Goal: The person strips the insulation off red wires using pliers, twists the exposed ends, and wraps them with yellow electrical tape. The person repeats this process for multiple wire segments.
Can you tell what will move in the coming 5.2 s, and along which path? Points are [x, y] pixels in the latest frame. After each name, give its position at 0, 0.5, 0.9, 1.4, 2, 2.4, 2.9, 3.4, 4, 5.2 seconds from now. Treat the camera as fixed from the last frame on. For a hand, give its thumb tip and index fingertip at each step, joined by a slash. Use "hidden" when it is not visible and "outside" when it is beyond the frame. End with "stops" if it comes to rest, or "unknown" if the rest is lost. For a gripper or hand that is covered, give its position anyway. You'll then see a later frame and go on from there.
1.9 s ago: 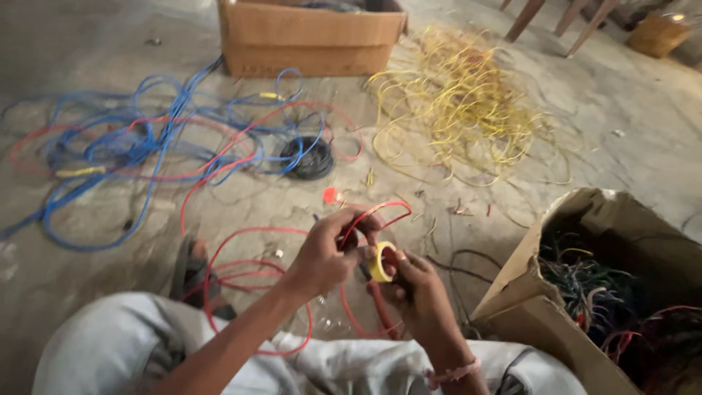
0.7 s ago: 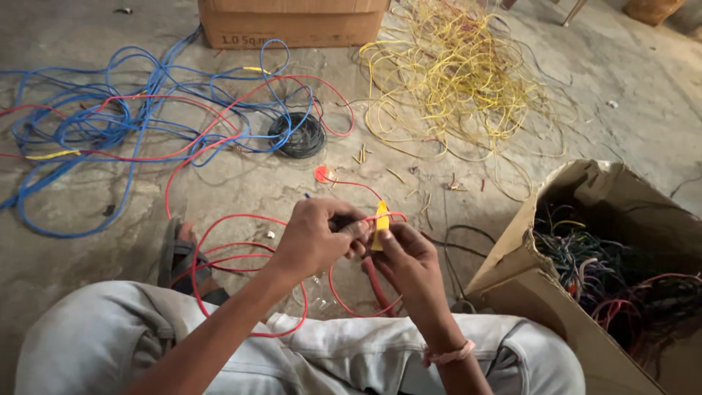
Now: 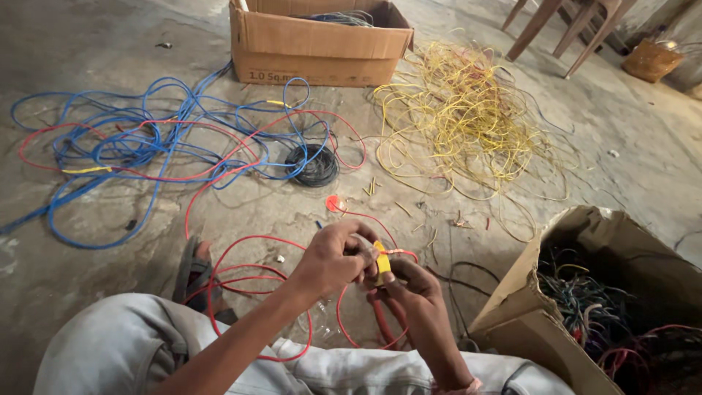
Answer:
yellow electrical tape roll: [381, 263] [388, 273] [412, 254] [379, 277] [377, 268] [393, 252] [397, 266] [411, 270] [383, 272] [386, 270]
long red wire: [388, 251] [379, 255] [387, 268] [385, 268] [372, 253] [376, 250] [388, 249] [385, 258] [389, 256] [394, 253]
left hand: [372, 252]/[378, 243] [376, 251]/[369, 250] [377, 277]/[385, 267] [379, 270]/[377, 260] [367, 252]/[363, 247] [375, 274]/[385, 262] [381, 259]/[381, 235] [377, 263]/[368, 263] [385, 251]/[368, 252] [383, 247]/[372, 249]
right hand: [387, 272]/[375, 262] [406, 266]/[386, 264] [419, 275]/[410, 250] [395, 269]/[383, 282] [383, 278]/[379, 285] [391, 289]/[390, 256] [394, 270]/[418, 259] [421, 266]/[406, 259] [390, 267]/[413, 261] [388, 264]/[393, 267]

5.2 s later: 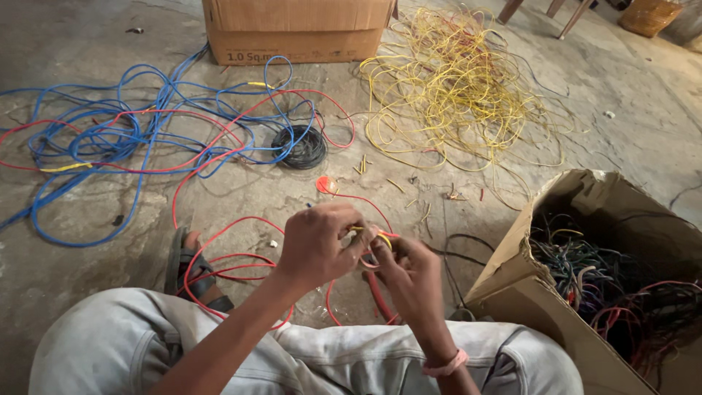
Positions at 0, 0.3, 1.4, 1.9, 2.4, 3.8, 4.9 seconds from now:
yellow electrical tape roll: [375, 250] [388, 250] [392, 232] [377, 257] [389, 240] [390, 243] [377, 239]
long red wire: [381, 233] [366, 237] [367, 240] [374, 237] [363, 252] [402, 250] [395, 243]
left hand: [368, 228]/[357, 230] [359, 230]/[359, 230] [367, 248]/[356, 240] [365, 232]/[364, 231] [346, 240]/[355, 236] [399, 270]/[381, 244] [371, 200]/[382, 235]
right hand: [376, 244]/[382, 247] [391, 243]/[383, 243] [391, 254]/[390, 229] [385, 250]/[390, 241] [397, 257]/[388, 236] [405, 254]/[395, 246] [397, 247]/[397, 236]

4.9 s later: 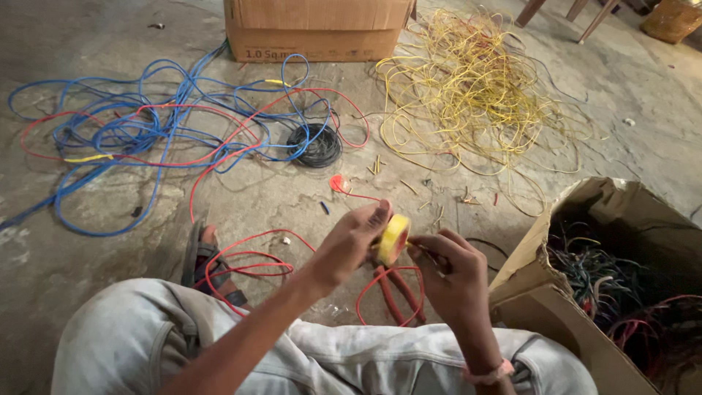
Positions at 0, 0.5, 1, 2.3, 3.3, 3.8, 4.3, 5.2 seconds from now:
yellow electrical tape roll: [393, 240] [376, 213] [378, 257] [399, 275] [378, 240] [388, 270] [400, 251] [375, 276]
long red wire: [410, 245] [397, 243] [395, 241] [405, 251] [390, 260] [393, 250] [376, 253] [384, 256]
left hand: [388, 201]/[398, 236] [394, 214]/[367, 242] [382, 202]/[385, 234] [395, 242]/[399, 244] [390, 223]/[384, 256] [390, 224]/[388, 221] [413, 286]/[404, 250] [384, 245]/[379, 244]
right hand: [412, 248]/[413, 238] [405, 250]/[406, 246] [405, 248]/[403, 238] [420, 252]/[417, 247] [397, 265]/[395, 258] [412, 259]/[404, 249] [404, 270]/[394, 256] [404, 268]/[396, 255]

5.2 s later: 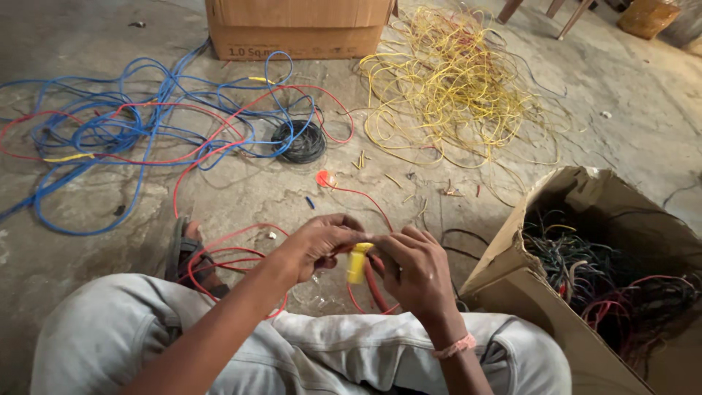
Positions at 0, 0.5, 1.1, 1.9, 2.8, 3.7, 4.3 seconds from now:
yellow electrical tape roll: [358, 266] [359, 217] [355, 253] [358, 237] [363, 209] [350, 229] [357, 221]
long red wire: [365, 246] [375, 236] [376, 237] [371, 245] [377, 234] [376, 243] [376, 247]
left hand: [365, 235]/[362, 235] [360, 204]/[365, 235] [372, 231]/[372, 240] [361, 223]/[361, 250] [370, 205]/[369, 232] [361, 211]/[358, 233] [363, 223]/[366, 220]
right hand: [384, 256]/[376, 244] [389, 247]/[385, 236] [394, 247]/[388, 234] [384, 250]/[380, 240] [391, 244]/[387, 229] [457, 209]/[570, 165] [375, 244]/[446, 172]

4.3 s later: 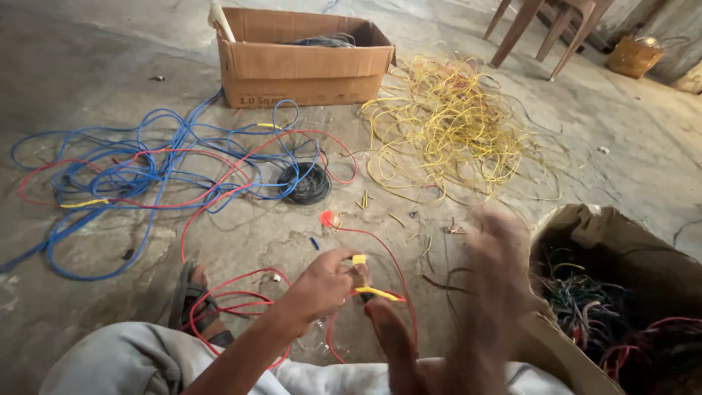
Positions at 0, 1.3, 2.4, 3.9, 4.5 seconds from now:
yellow electrical tape roll: [359, 267] [360, 269] [376, 307] [504, 280] [395, 289]
long red wire: [378, 293] [371, 281] [362, 280] [325, 184] [342, 279]
left hand: [365, 269]/[368, 266] [364, 246]/[362, 277] [361, 276]/[347, 284] [257, 162]/[247, 161] [347, 241]/[355, 236]
right hand: [372, 297]/[435, 228] [384, 287]/[382, 280] [374, 293]/[362, 300] [517, 247]/[494, 245] [400, 266]/[394, 269]

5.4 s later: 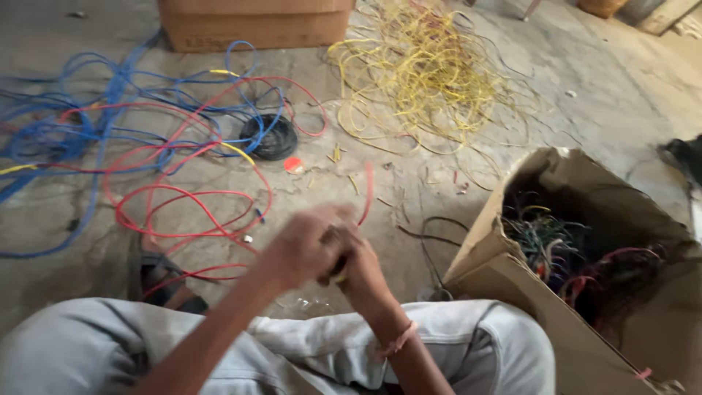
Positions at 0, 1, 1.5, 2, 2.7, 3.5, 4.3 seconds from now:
yellow electrical tape roll: [339, 267] [372, 248] [380, 254] [390, 259] stops
long red wire: [360, 221] [330, 185] [339, 210] [336, 208] [330, 205] [333, 207] [304, 194]
red-handled pliers: [345, 288] [345, 288] [334, 270] [342, 269] [338, 265] [342, 287] [243, 301]
left hand: [342, 231]/[350, 213] [321, 197]/[328, 197] [333, 217]/[337, 220] [329, 212]/[333, 218] [322, 205]/[322, 216] [324, 212]/[330, 225] [299, 207]/[305, 187]
right hand: [332, 260]/[326, 258] [364, 255]/[380, 250] [348, 283]/[355, 271] [350, 261]/[363, 262] [343, 258]/[342, 264] [334, 253]/[329, 244] [332, 250]/[320, 249]

